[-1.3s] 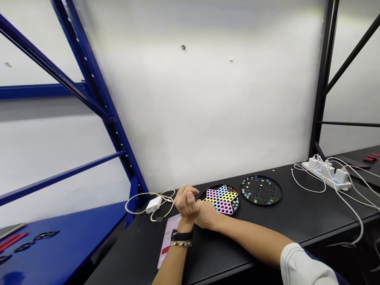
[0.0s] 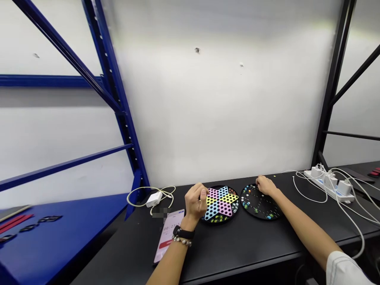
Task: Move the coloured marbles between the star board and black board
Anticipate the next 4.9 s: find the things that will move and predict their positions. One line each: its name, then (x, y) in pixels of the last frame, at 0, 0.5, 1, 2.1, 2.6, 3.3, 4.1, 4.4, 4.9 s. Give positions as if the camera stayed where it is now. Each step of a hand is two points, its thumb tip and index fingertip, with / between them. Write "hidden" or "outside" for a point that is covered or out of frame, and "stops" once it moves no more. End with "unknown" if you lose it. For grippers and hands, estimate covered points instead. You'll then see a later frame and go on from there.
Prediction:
left hand: (203, 190)/(208, 198) (200, 190)/(207, 197) (209, 190)/(213, 197) (212, 190)/(215, 199) stops
right hand: (260, 184)/(257, 186) (199, 214)/(199, 214) (247, 192)/(241, 191) (250, 177)/(252, 179) (248, 181)/(251, 184) (241, 194)/(245, 196) (241, 198)/(245, 200) (243, 201)/(245, 200) (242, 202)/(243, 201)

